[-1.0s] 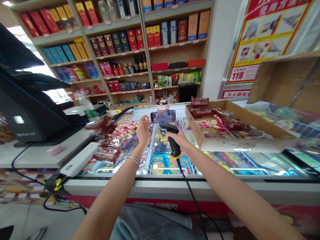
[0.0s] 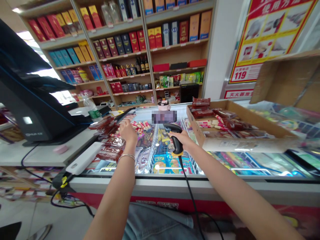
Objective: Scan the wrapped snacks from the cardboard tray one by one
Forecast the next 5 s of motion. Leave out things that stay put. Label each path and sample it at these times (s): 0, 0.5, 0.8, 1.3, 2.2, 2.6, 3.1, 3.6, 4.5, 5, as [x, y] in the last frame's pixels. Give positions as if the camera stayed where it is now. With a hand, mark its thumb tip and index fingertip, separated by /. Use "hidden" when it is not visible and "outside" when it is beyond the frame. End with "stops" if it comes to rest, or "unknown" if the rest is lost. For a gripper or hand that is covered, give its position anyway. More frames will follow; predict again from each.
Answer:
black and yellow barcode scanner: [175, 138] [175, 136] [226, 113] [295, 122] [295, 116] [232, 106] [180, 133] [181, 136] [181, 139] [180, 139]
cream and pink wrapped snack stick: hidden hidden hidden hidden [204, 114] [165, 119] [152, 121] stops
left hand: [128, 126]/[130, 122] [133, 127]/[131, 124] [148, 124]/[148, 117] [202, 121]/[202, 121] [201, 116]/[201, 118] [168, 120]/[167, 119] [155, 120]/[153, 118] [156, 121]/[154, 123] [152, 118]/[152, 115] [154, 118]/[154, 117]
right hand: [169, 134]/[171, 133] [168, 131]/[172, 129] [214, 107]/[218, 104] [279, 114]/[282, 115] [281, 109]/[282, 109] [223, 98]/[222, 100] [173, 127]/[176, 126] [174, 131]/[176, 130] [172, 134]/[173, 132] [172, 135]/[173, 133]

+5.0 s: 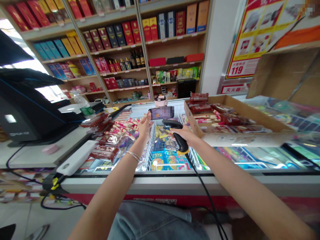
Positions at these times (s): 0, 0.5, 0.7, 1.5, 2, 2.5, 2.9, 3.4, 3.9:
black and yellow barcode scanner: [178, 135] [179, 133] [180, 131] [181, 130] [181, 130] [177, 134] [250, 113] [301, 120] [294, 110]
cream and pink wrapped snack stick: [149, 119] [148, 118] [141, 117] [115, 121] hidden hidden hidden hidden hidden
left hand: [151, 114]/[151, 113] [149, 114]/[152, 114] [144, 114]/[145, 116] [124, 122]/[121, 119] [126, 123]/[123, 122] [127, 124]/[121, 120] [132, 116]/[131, 111] [214, 132]/[219, 129] unknown
right hand: [170, 131]/[171, 129] [172, 127]/[173, 126] [172, 125]/[173, 124] [175, 123]/[178, 125] [175, 123]/[178, 125] [169, 127]/[171, 124] [235, 104]/[235, 102] [287, 114]/[287, 114] [281, 101]/[278, 106]

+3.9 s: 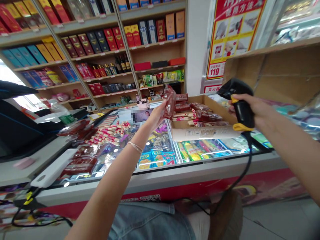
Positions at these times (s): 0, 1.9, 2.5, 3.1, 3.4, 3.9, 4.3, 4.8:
black and yellow barcode scanner: [241, 105] [155, 132] [155, 129] [227, 105] [246, 111] [246, 109] [247, 101] [165, 118]
dark red snack packet: hidden [121, 121] [83, 137] [82, 149] stops
cream and pink wrapped snack stick: hidden hidden hidden hidden hidden [181, 117] [177, 100] [130, 119]
right hand: [232, 98]/[230, 102] [149, 127]/[149, 127] [148, 125]/[150, 125] [217, 99]/[219, 96] [238, 107]/[238, 107] [243, 99]/[242, 105] [236, 96]/[235, 100] [156, 113]/[158, 113]

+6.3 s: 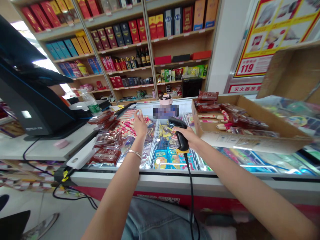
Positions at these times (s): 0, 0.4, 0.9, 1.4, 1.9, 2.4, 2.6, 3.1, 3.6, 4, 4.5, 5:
black and yellow barcode scanner: [181, 134] [182, 133] [182, 133] [184, 132] [306, 118] [305, 116] [306, 112] [201, 107] [179, 133] [178, 134] [179, 134] [179, 138]
cream and pink wrapped snack stick: hidden hidden hidden hidden [211, 116] [214, 116] [212, 98] [152, 118] [150, 117] [149, 118] [149, 117] [134, 119]
left hand: [141, 113]/[140, 112] [142, 121]/[144, 116] [142, 122]/[143, 120] [142, 122]/[143, 118] [197, 111]/[200, 110] [209, 121]/[206, 119] [207, 106]/[204, 104] [154, 114]/[154, 117] [149, 112]/[152, 113] [146, 113]/[149, 113] [147, 112]/[149, 113] [137, 118]/[136, 117]
right hand: [173, 129]/[174, 129] [176, 127]/[178, 128] [176, 127]/[179, 128] [175, 125]/[179, 122] [288, 112]/[290, 110] [292, 110]/[292, 110] [293, 104]/[293, 106] [194, 100]/[195, 99] [173, 129]/[174, 127] [172, 130]/[172, 128] [172, 130]/[173, 127] [167, 136]/[168, 132]

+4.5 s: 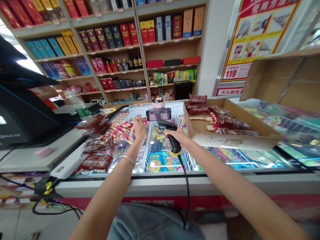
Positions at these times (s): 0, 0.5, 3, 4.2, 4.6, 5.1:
cream and pink wrapped snack stick: [142, 121] [126, 122] hidden hidden hidden hidden
cream and pink wrapped snack stick: hidden hidden [213, 124] [138, 116] [138, 116] [131, 117]
left hand: [140, 116]/[142, 117] [129, 122]/[129, 120] [212, 126]/[208, 127] [143, 114]/[140, 116] [142, 113]/[138, 116] [137, 114]/[133, 116]
right hand: [164, 133]/[165, 130] [160, 139]/[161, 135] unknown

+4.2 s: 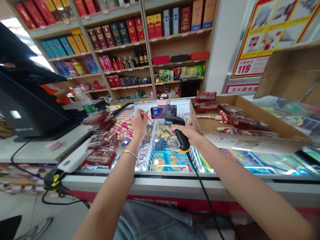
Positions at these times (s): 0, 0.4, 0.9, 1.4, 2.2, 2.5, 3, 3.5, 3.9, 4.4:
black and yellow barcode scanner: [179, 133] [179, 134] [179, 138] [179, 137] [179, 138] [178, 137] [317, 107] outside outside [188, 115]
cream and pink wrapped snack stick: [142, 113] [142, 113] [135, 113] hidden hidden hidden hidden hidden hidden hidden
cream and pink wrapped snack stick: hidden hidden hidden hidden hidden hidden hidden [223, 119] [204, 108] [146, 113]
left hand: [147, 111]/[144, 113] [146, 110]/[142, 112] [141, 110]/[137, 112] [139, 112]/[135, 113] [132, 112]/[132, 111] [131, 112]/[133, 111] [168, 107]/[170, 106] [222, 131]/[219, 127] [201, 105]/[199, 104] [145, 110]/[146, 111]
right hand: [172, 128]/[172, 127] [171, 130]/[171, 129] [167, 135]/[168, 134] [166, 135]/[168, 133] [166, 135]/[169, 133] [166, 133]/[169, 130] [293, 100]/[293, 100] unknown

